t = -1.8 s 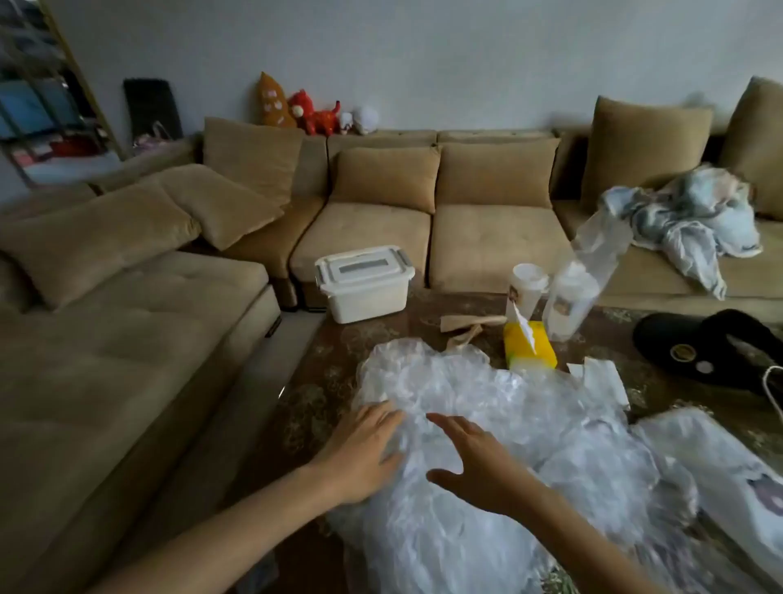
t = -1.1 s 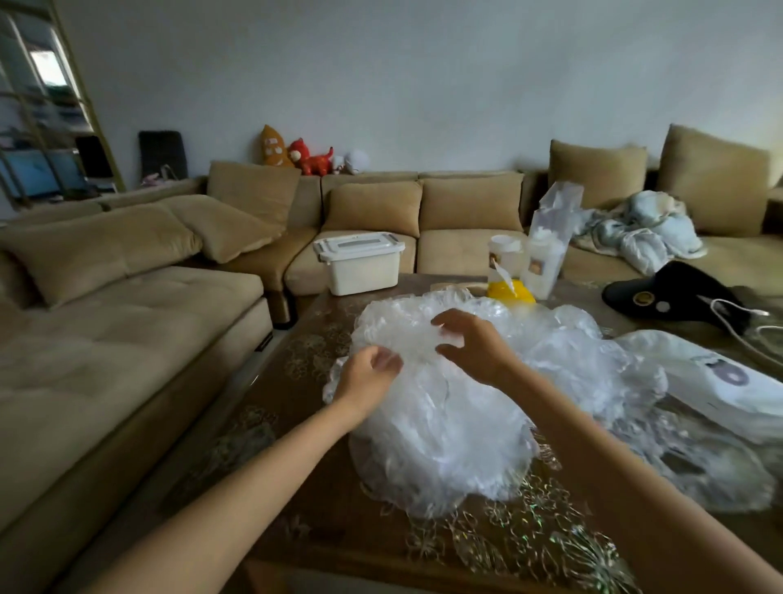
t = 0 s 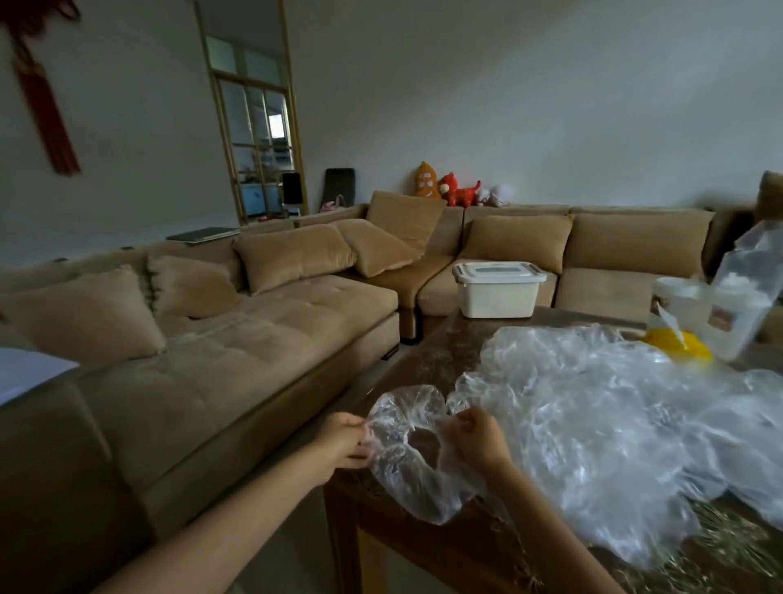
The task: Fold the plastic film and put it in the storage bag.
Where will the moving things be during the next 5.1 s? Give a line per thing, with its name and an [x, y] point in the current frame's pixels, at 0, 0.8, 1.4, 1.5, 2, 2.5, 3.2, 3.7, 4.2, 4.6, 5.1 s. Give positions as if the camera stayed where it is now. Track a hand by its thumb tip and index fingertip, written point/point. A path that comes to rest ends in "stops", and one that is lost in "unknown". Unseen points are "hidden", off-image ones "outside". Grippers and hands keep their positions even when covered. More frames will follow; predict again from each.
clear plastic film cover: [418, 451] [406, 443] [410, 442] [408, 438] [418, 460] [406, 448] [415, 432] [401, 443] [415, 407] [390, 421] [415, 447]
left hand: [369, 429]/[369, 425] [420, 513]/[434, 446] [393, 457]/[410, 453] [387, 445]/[404, 445] [384, 465]/[398, 462] [366, 419]/[366, 440] [394, 405]/[389, 409] [399, 406]/[386, 418] [389, 378]/[408, 404] [394, 395]/[393, 404] [401, 407]/[404, 414]
right hand: [447, 422]/[450, 425] [434, 464]/[409, 431] [430, 492]/[408, 442] [429, 502]/[411, 446] [456, 489]/[435, 468] [441, 428]/[452, 449] [453, 432]/[453, 426] [414, 432]/[429, 441] [445, 405]/[443, 426] [427, 429]/[430, 426] [421, 418]/[427, 426]

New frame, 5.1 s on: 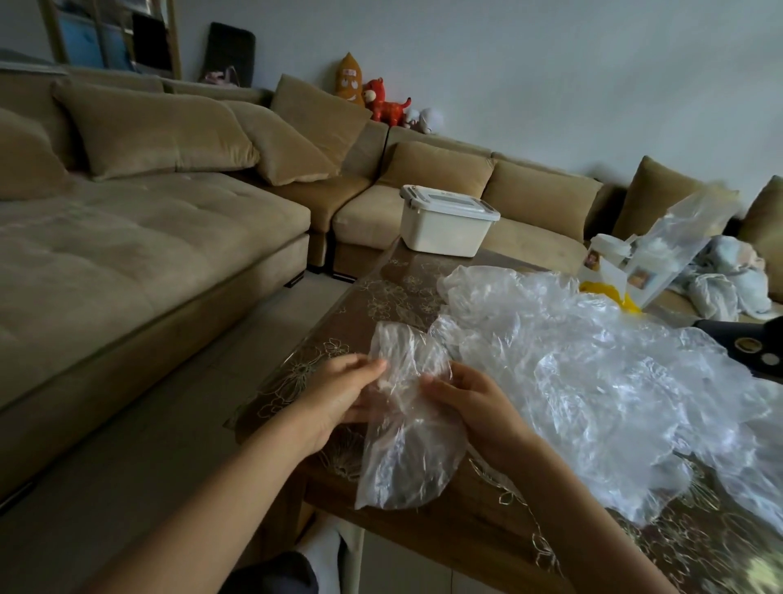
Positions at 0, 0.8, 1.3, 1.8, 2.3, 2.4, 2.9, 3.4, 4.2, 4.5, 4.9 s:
clear plastic film cover: [410, 416] [405, 417] [390, 388] [411, 390] [402, 382] [403, 386] [422, 388] [446, 417] [483, 414] [559, 437] [697, 483]
left hand: [392, 363]/[392, 372] [417, 355]/[428, 380] [396, 365]/[399, 374] [418, 372]/[419, 380] [396, 380]/[402, 375] [398, 383]/[406, 378] [421, 394]/[429, 392] [422, 400]/[441, 401] [464, 396]/[471, 397] [550, 364]/[559, 405] [676, 471]/[671, 466]
right hand: [420, 380]/[421, 387] [449, 382]/[419, 382] [379, 446]/[376, 379] [414, 398]/[412, 420] [393, 454]/[402, 387] [386, 438]/[394, 405] [406, 411]/[407, 426] [474, 394]/[463, 360] [495, 414]/[477, 400] [580, 466]/[584, 465] [742, 500]/[723, 472]

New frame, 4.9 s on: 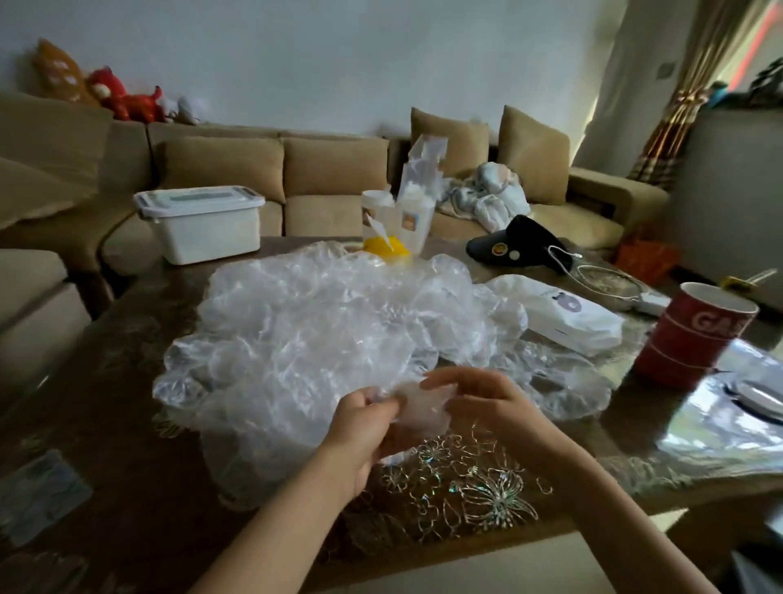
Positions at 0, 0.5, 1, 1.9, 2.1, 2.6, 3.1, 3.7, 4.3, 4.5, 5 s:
clear plastic film cover: [420, 407] [455, 376] [478, 356] [71, 313] outside outside outside hidden hidden hidden hidden
white drawstring storage bag: [560, 311] [560, 311] [566, 286] [180, 285] [18, 359] outside outside outside outside outside outside
left hand: [409, 401]/[396, 402] [447, 372]/[443, 370] [467, 356]/[469, 353] [76, 333]/[78, 339] outside outside outside [51, 488]/[34, 486] [139, 446]/[153, 421] [109, 451]/[135, 439] [143, 403]/[176, 422]
right hand: [453, 403]/[430, 388] [570, 351]/[569, 355] [592, 296]/[604, 278] [311, 261]/[291, 248] [233, 290]/[222, 276] outside outside [73, 426]/[84, 412] [266, 394]/[293, 346] [293, 367]/[302, 356] [28, 582]/[54, 520]

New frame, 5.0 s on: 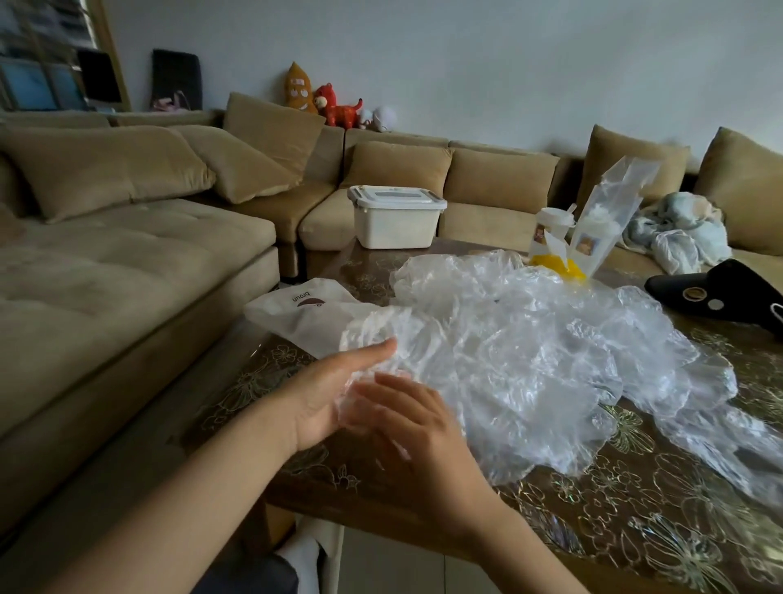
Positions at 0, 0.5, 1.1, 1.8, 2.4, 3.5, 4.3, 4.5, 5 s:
clear plastic film cover: [391, 355] [373, 407] [390, 389] [354, 420] [362, 418] [344, 422] [342, 426] [372, 432] [342, 423]
left hand: [396, 348]/[406, 370] [364, 373]/[372, 369] [341, 393]/[355, 377] [318, 429]/[290, 462] [335, 378]/[312, 400] [320, 395]/[300, 405] [390, 450]/[378, 388] [398, 473]/[384, 396] [337, 448]/[354, 423]
right hand: [345, 442]/[337, 411] [401, 391]/[392, 399] [406, 413]/[402, 365] [387, 443]/[397, 456] [402, 407]/[410, 399] [386, 394]/[396, 402] [389, 400]/[389, 403] [402, 396]/[397, 402] [386, 474]/[394, 395]

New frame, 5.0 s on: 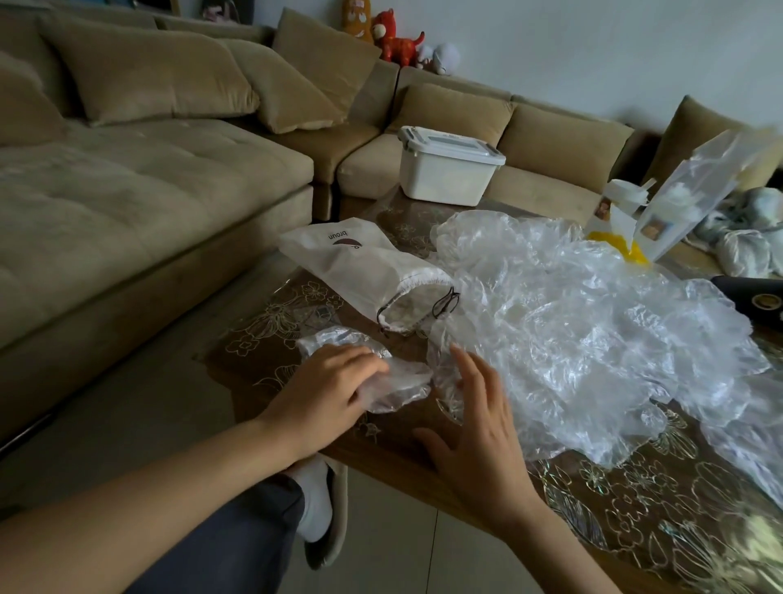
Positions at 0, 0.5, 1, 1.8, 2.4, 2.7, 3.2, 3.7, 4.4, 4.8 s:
clear plastic film cover: [373, 370] [399, 406] [396, 381] [391, 375] [409, 377] [408, 365] [397, 384] [406, 361] [430, 335] [446, 306]
left hand: [364, 393]/[386, 372] [384, 429]/[394, 409] [398, 414]/[391, 437] [384, 391]/[354, 353] [393, 378]/[382, 356] [390, 374]/[391, 353] [397, 350]/[413, 374] [393, 348]/[389, 340] [382, 325]/[402, 323] [413, 311]/[414, 295]
right hand: [413, 429]/[435, 351] [402, 463]/[415, 424] [420, 419]/[418, 434] [395, 429]/[378, 409] [416, 359]/[423, 333] [409, 371]/[397, 354] [426, 378]/[394, 371] [403, 367]/[397, 354] [441, 336]/[432, 324] [471, 312]/[446, 323]

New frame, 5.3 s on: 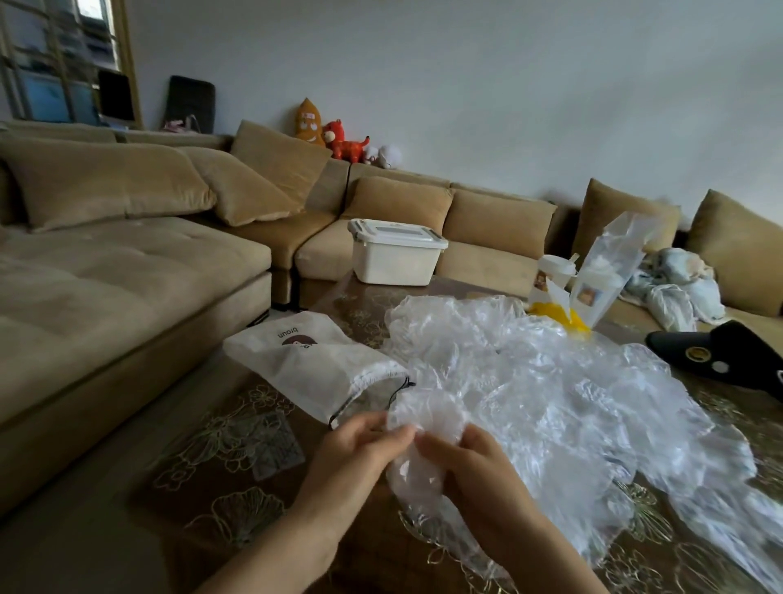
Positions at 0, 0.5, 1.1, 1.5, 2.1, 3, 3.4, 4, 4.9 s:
clear plastic film cover: [422, 441] [409, 461] [386, 426] hidden hidden hidden hidden hidden hidden
clear plastic film cover: hidden hidden hidden hidden hidden hidden hidden [370, 430] [458, 503]
white drawstring storage bag: [316, 365] [316, 365] [313, 373] [315, 375] [323, 399] stops
pile of clear plastic film: [538, 416] [538, 416] [538, 416] [538, 416] [538, 416] [538, 416] [538, 416] [538, 416] [592, 373]
left hand: [415, 432]/[413, 423] [367, 432]/[382, 433] [367, 409]/[366, 351] [367, 420]/[370, 371] [396, 406]/[389, 436] [467, 419]/[478, 426] [445, 414]/[465, 431] [346, 420]/[361, 421] [442, 481]/[455, 487]
right hand: [411, 436]/[404, 435] [427, 462]/[415, 456] [383, 433]/[360, 429] unknown

